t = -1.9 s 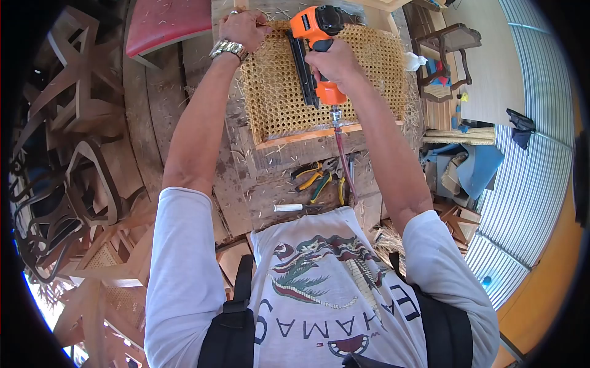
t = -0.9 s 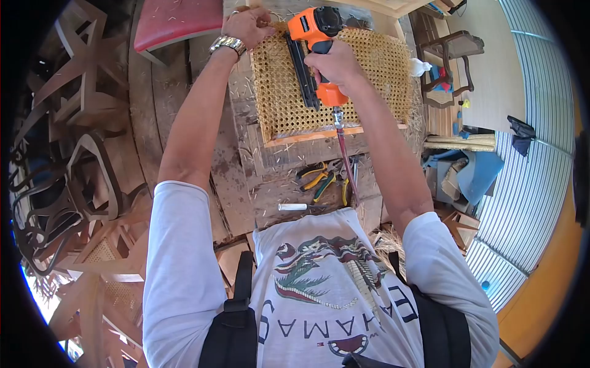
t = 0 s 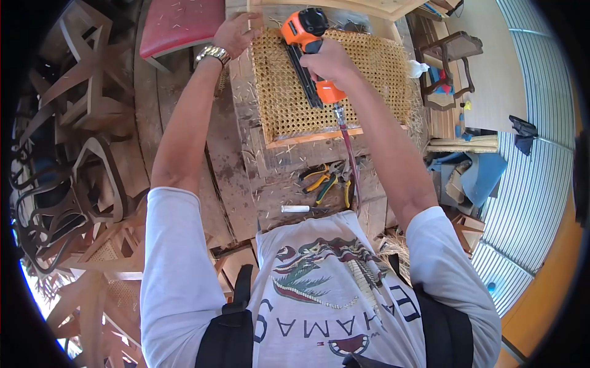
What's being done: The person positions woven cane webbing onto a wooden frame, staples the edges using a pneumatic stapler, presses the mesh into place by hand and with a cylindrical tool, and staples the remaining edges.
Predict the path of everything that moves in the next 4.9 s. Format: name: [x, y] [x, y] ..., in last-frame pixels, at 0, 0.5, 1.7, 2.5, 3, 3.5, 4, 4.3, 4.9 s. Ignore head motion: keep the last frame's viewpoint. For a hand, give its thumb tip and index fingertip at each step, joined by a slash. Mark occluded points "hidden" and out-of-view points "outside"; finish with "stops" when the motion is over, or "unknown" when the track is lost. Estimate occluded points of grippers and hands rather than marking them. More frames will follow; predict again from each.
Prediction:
orange pneumatic stapler: [310, 49] [303, 48] [293, 50] [328, 53] [313, 48] [326, 49] [318, 50] [388, 88] [431, 153]
left hand: [261, 32]/[255, 15] [265, 40]/[257, 26] [260, 46]/[252, 27] [265, 7]/outside [265, 18]/[257, 21] [270, 19]/[259, 19] [271, 20]/[257, 14] [265, 16]/[240, 13] [375, 84]/[359, 62]
right hand: [305, 64]/[306, 63] [298, 63]/[300, 64] [287, 64]/[290, 66] [320, 67]/[322, 67] [306, 62]/[310, 61] [315, 60]/[319, 61] [307, 61]/[312, 63] [379, 97]/[384, 100] [424, 156]/[427, 156]

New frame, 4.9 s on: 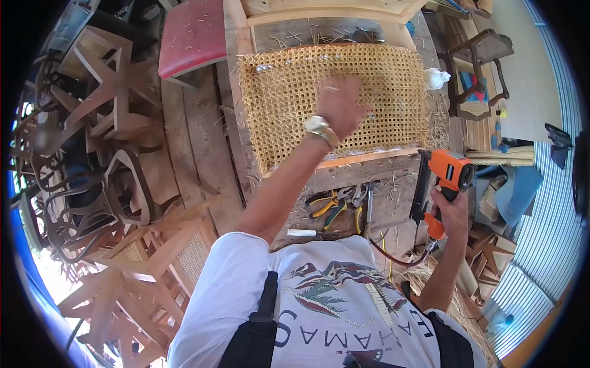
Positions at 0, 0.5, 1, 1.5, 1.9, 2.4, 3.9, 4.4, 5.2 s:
orange pneumatic stapler: [443, 187] [446, 190] [410, 148] [454, 161] [455, 150] [452, 132] [448, 118] [439, 111] [416, 77]
left hand: [375, 105]/[358, 79] [263, 33]/[232, 38] [260, 46]/[260, 42] [274, 22]/[237, 20] [391, 59]/[380, 44] [398, 60]/[395, 46] [392, 57]/[374, 47] [403, 60]/[383, 51] [366, 59]/[367, 41]
right hand: [434, 191]/[438, 190] [435, 193]/[438, 195] [396, 161]/[400, 156] [446, 168]/[447, 167] [447, 157]/[448, 153] [444, 137]/[444, 134] [440, 124]/[441, 119] [430, 117]/[431, 112] [410, 86]/[412, 88]

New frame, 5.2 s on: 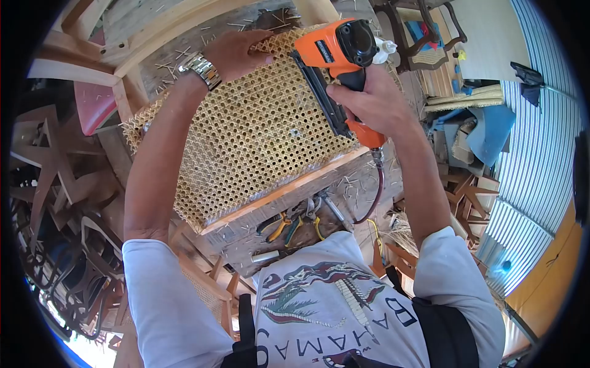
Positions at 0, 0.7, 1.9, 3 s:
orange pneumatic stapler: [343, 74] [324, 72] [311, 79] [327, 79]
left hand: [270, 59]/[269, 31] [272, 57]/[271, 32] [237, 83]/[242, 41] [238, 95]/[239, 44]
right hand: [335, 92]/[339, 90] [313, 91]/[315, 84] [304, 98]/[309, 99] [322, 101]/[320, 94]

